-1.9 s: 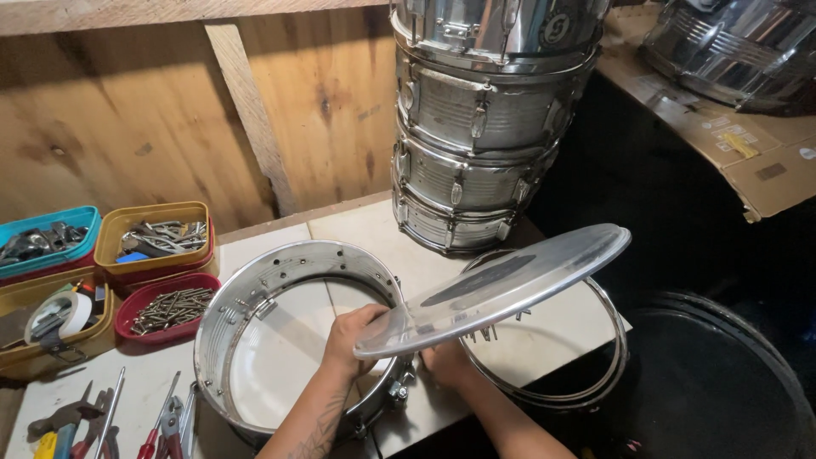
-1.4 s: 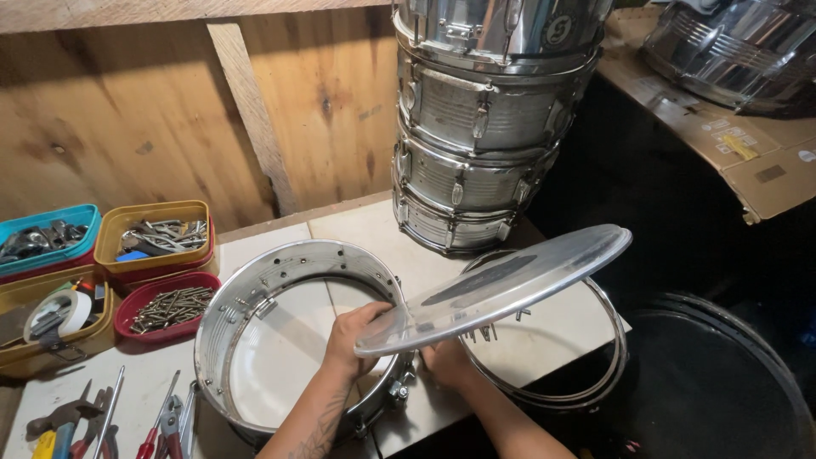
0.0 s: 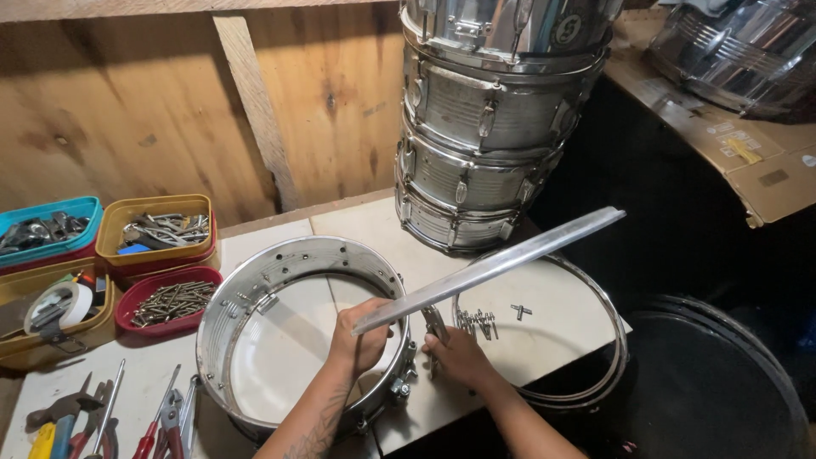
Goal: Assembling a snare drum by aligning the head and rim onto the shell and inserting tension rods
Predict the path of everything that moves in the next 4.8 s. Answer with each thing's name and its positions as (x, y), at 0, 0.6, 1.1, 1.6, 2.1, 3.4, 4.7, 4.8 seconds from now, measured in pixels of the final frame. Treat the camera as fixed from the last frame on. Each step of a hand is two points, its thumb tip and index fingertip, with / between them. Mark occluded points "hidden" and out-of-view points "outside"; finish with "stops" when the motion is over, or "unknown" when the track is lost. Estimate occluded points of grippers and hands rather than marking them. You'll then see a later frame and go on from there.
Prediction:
clear drumhead with black center dot: (488, 269) (485, 262) (482, 260) (482, 258) (493, 274) (478, 265) (493, 293) (491, 292)

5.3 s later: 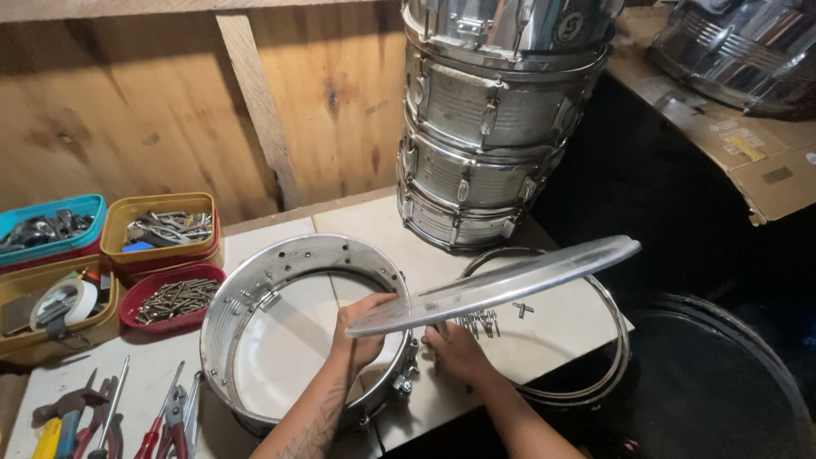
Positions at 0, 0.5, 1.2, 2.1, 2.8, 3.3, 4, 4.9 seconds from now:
clear drumhead with black center dot: (492, 286) (473, 257) (471, 253) (495, 281) (480, 267) (478, 265) (485, 275) (447, 232)
silver locking pliers: (440, 339) (438, 324) (435, 323) (436, 337) (434, 327) (437, 325) (434, 327) (434, 372)
left hand: (391, 316)/(398, 298) (389, 299)/(396, 302) (387, 300)/(394, 301) (395, 328)/(397, 302) (390, 299)/(399, 302) (389, 298)/(394, 293) (385, 311)/(396, 298) (386, 299)/(393, 299)
right hand: (428, 329)/(426, 336) (431, 328)/(429, 339) (427, 329)/(432, 344) (426, 334)/(428, 332) (426, 334)/(424, 345) (429, 332)/(430, 347) (423, 335)/(428, 342) (445, 356)/(448, 347)

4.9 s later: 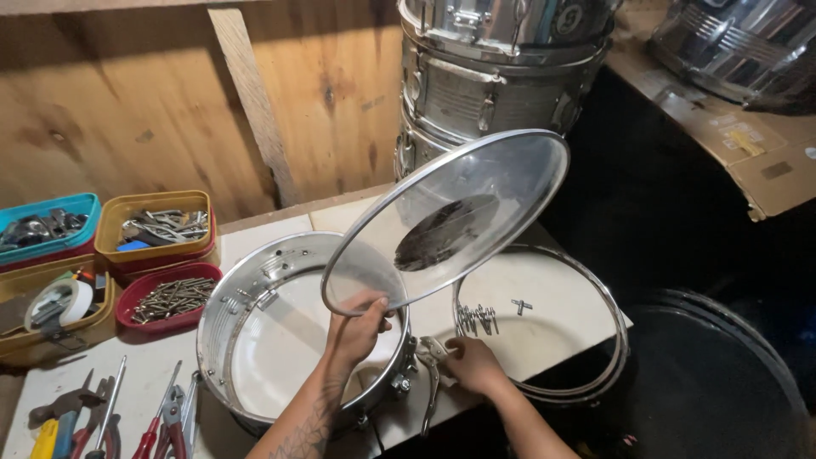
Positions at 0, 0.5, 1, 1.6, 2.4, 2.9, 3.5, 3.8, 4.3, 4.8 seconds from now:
clear drumhead with black center dot: (445, 229) (468, 257) (461, 240) (468, 255) (457, 271) (472, 273) (488, 287) (499, 287) (498, 280) (493, 267)
silver locking pliers: (432, 370) (435, 361) (435, 361) (435, 361) (435, 361) (443, 359) (431, 371) (432, 382) (423, 436) outside
left hand: (384, 298)/(391, 297) (385, 298)/(392, 306) (384, 302)/(391, 304) (387, 299)/(392, 307) (353, 338)/(337, 321) (476, 407)/(451, 370) (473, 422)/(439, 368) (443, 439)/(417, 377) (428, 451)/(433, 431) outside
right hand: (443, 354)/(446, 344) (591, 371)/(576, 360) unknown

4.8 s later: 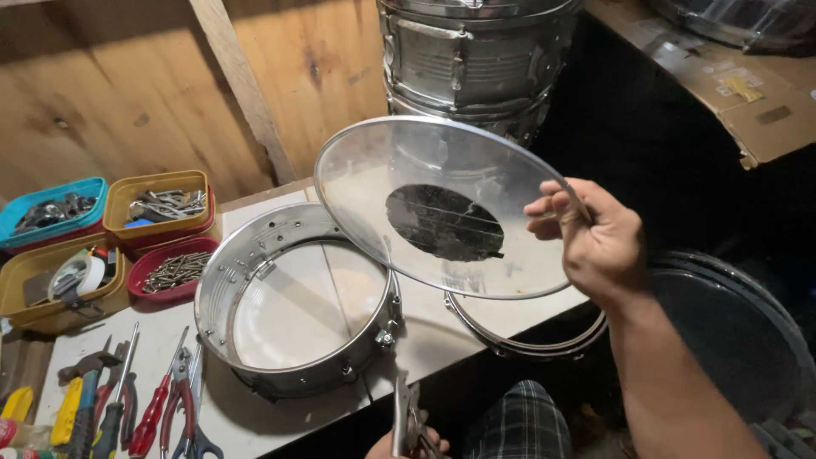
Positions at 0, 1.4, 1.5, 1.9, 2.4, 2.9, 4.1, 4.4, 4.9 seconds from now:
clear drumhead with black center dot: (445, 218) (449, 194) (447, 194) (448, 194) (451, 194) (450, 194) (451, 202) stops
silver locking pliers: (408, 418) (428, 321) (428, 322) (429, 319) (430, 318) (430, 318) (428, 320) (432, 321) (435, 320)
left hand: (415, 450)/(426, 414) (435, 357)/(438, 325) (435, 357)/(437, 324) (436, 353)/(436, 319) (435, 352)/(435, 316) (433, 351)/(435, 336) (429, 357)/(431, 343) (432, 357)/(434, 349) (431, 355)/(437, 341)
right hand: (560, 195)/(543, 191) (548, 147)/(534, 151) (548, 146)/(534, 150) (548, 147)/(534, 151) (552, 147)/(536, 153) (552, 149)/(537, 154) (555, 161)/(539, 164) stops

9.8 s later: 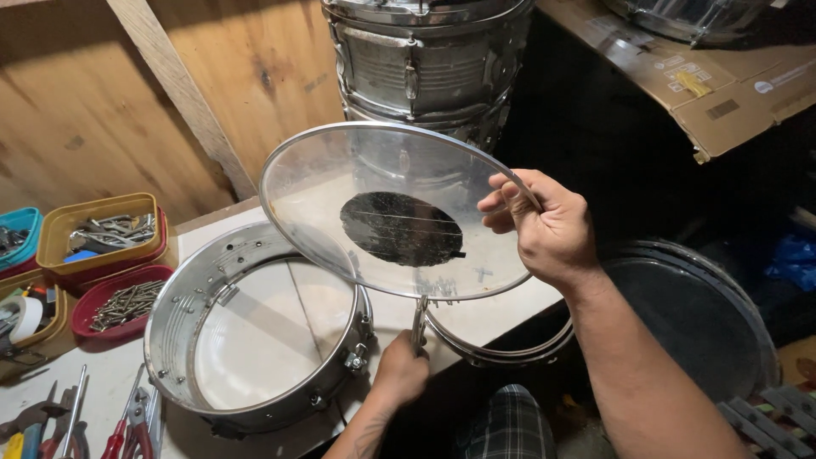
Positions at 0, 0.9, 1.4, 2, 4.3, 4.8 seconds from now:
silver locking pliers: (420, 330) (409, 330) (409, 329) (411, 329) hidden (400, 394)
right hand: (509, 185)/(494, 183) (512, 196)/(495, 194) (515, 202)/(497, 197) (517, 203)/(499, 199) (526, 210)/(508, 211) (524, 212)/(508, 215)

